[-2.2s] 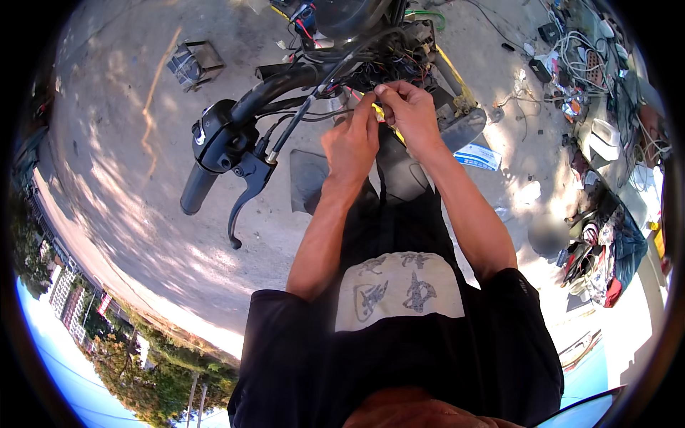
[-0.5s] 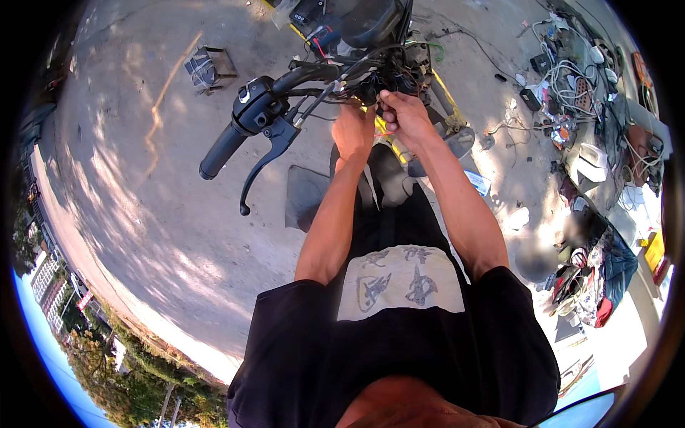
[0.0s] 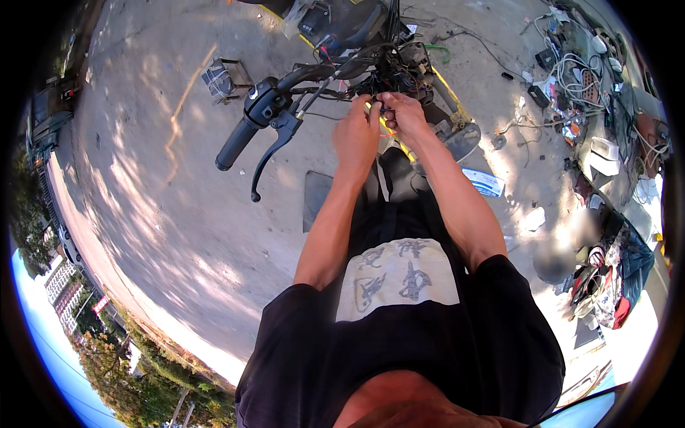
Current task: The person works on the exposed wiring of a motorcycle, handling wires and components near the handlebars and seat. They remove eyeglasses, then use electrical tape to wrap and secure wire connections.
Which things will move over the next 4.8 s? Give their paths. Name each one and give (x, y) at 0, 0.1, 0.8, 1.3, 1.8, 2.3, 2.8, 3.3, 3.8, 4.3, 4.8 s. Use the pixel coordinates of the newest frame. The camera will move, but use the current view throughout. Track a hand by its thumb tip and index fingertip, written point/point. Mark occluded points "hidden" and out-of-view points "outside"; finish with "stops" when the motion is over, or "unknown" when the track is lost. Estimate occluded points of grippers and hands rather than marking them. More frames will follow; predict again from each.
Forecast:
black-framed eyeglasses: hidden hidden hidden hidden hidden hidden hidden hidden (151, 426) (68, 339) (83, 265)
thin black cable with connector: (324, 117) (321, 115) (313, 114) (315, 113) (316, 116) hidden hidden hidden hidden (299, 113) (299, 113)
left hand: (376, 107)/(367, 101) (374, 98)/(364, 94) (368, 89)/(361, 95) (373, 94)/(364, 94) (369, 106)/(360, 103) (310, 177)/(306, 170) (246, 164)/(245, 159) (151, 156)/(153, 147) (39, 263)/(42, 261) unknown
right hand: (383, 94)/(376, 98) (377, 96)/(370, 98) (367, 95)/(361, 101) (398, 83)/(403, 77) (396, 76)/(402, 71) (434, 146)/(437, 148) (391, 151)/(394, 140) (273, 182)/(280, 142) (92, 391)/(83, 381) (46, 303)/(61, 306) (48, 293)/(39, 276)

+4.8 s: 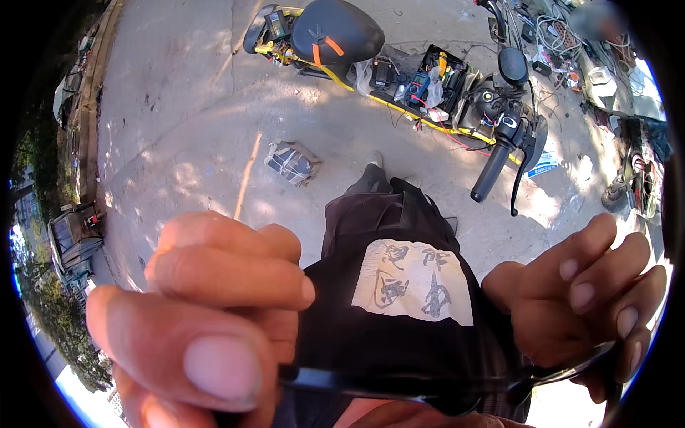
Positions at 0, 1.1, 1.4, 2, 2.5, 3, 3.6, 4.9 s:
black-framed eyeglasses: (449, 383) (321, 32) (323, 30) (323, 30) (323, 30) (323, 30) (325, 32) outside
left hand: (225, 404)/(180, 418) (305, 45)/(307, 50) (293, 49)/(293, 54) (390, 121)/(388, 120) (366, 91)/(367, 90) (300, 54)/(300, 44) (305, 52)/(305, 46) outside
right hand: (585, 390)/(614, 347) (487, 151)/(517, 145) (495, 152)/(528, 154) (495, 166)/(531, 169) (498, 166)/(531, 173) (497, 157)/(528, 158) (492, 150)/(522, 152) (492, 147)/(523, 150)

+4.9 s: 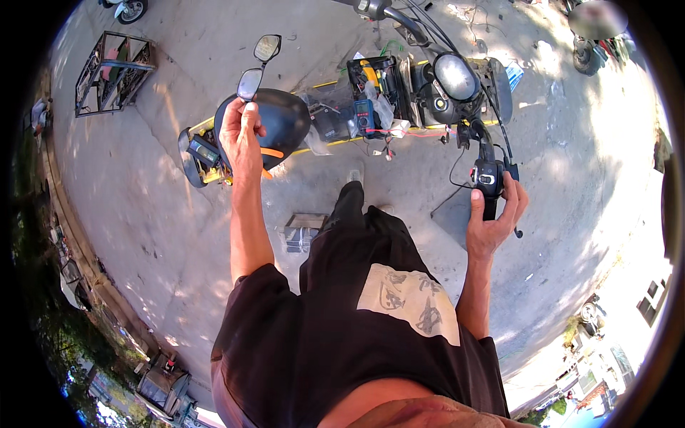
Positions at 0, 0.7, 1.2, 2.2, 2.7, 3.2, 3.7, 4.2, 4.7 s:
black-framed eyeglasses: (259, 66) outside (369, 16) (383, 37) (379, 45) stops
left hand: (251, 104)/(254, 99) (333, 50)/(343, 40) (351, 58)/(351, 49) (376, 66)/(370, 50) (358, 133)/(360, 128) (384, 134)/(387, 129) (378, 130)/(378, 127) (365, 127)/(356, 119) (361, 131)/(355, 133)
right hand: (476, 191)/(506, 175) (473, 192)/(503, 175) (472, 193)/(503, 176) (474, 196)/(502, 179) (476, 205)/(509, 189) (481, 222)/(520, 205) (481, 224)/(520, 206) (483, 225)/(524, 209) (488, 221)/(527, 206)

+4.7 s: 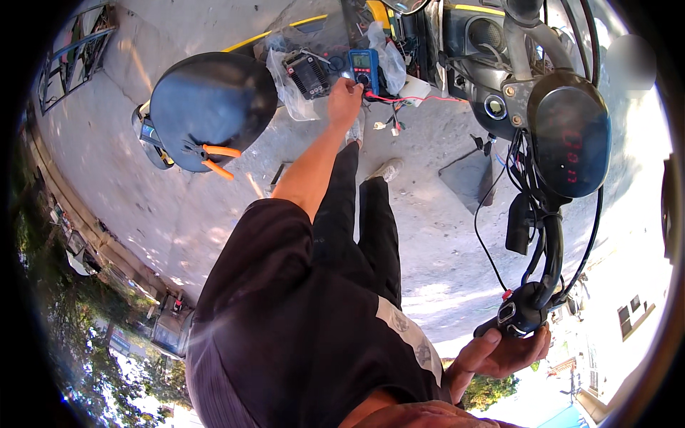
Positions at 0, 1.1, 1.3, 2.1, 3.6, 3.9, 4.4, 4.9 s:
blue multimeter: (364, 71) (366, 68) (367, 68) (364, 69) (302, 70) stops
small clear plastic bag: (391, 61) (391, 61) (391, 61) (391, 61) (391, 61) (372, 44) (383, 45) (407, 49)
left hand: (361, 85)/(353, 86) (367, 80)/(359, 78) (368, 80)/(361, 81) (376, 90)/(349, 74) (378, 79)/(401, 65) (370, 82)/(379, 69) (369, 64)/(383, 56) (386, 54)/(387, 40)

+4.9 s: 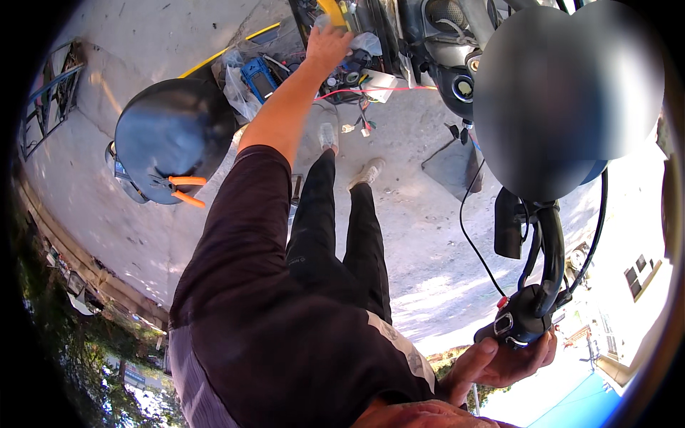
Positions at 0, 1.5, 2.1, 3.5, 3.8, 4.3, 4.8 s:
black electrical tape roll: hidden (374, 186) (518, 254) (483, 130) (472, 129) (476, 130) (474, 124)
small clear plastic bag: (364, 43) (511, 343) hidden hidden hidden hidden hidden
left hand: (347, 53)/(346, 38) (375, 199)/(368, 176) (509, 256)/(512, 230) (485, 136)/(489, 147) (472, 128)/(478, 144) (476, 131)/(476, 141) (474, 125)/(476, 133)
right hand: (490, 341)/(549, 332) (454, 366)/(470, 373) (515, 271)/(527, 260) (496, 130)/(494, 132) (488, 124)/(487, 127) (480, 125)/(488, 128) (478, 122)/(482, 119)

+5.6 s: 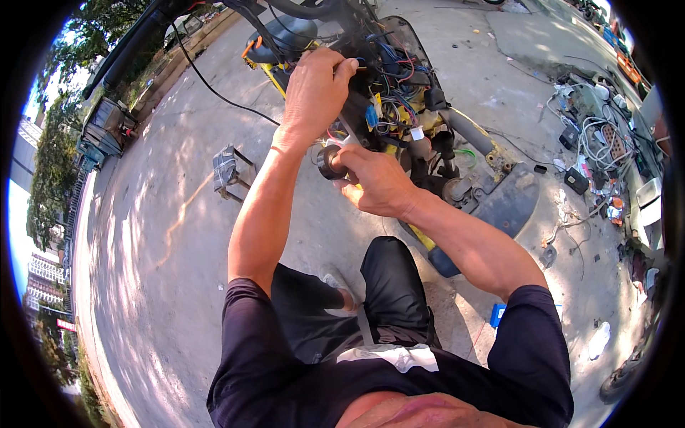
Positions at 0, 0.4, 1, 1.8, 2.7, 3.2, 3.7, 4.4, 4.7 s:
blue wire: (368, 84) (369, 81) (366, 79) (367, 82) (357, 79) (356, 78) (363, 78) (354, 72) (349, 69)
left hand: (357, 69)/(348, 67) (371, 84)/(361, 77) (369, 84)/(361, 80) (375, 89)/(368, 89) (369, 86)/(363, 79) (365, 89)/(363, 85) (379, 95)/(373, 94) (368, 79)/(369, 83) (360, 78)/(361, 73)

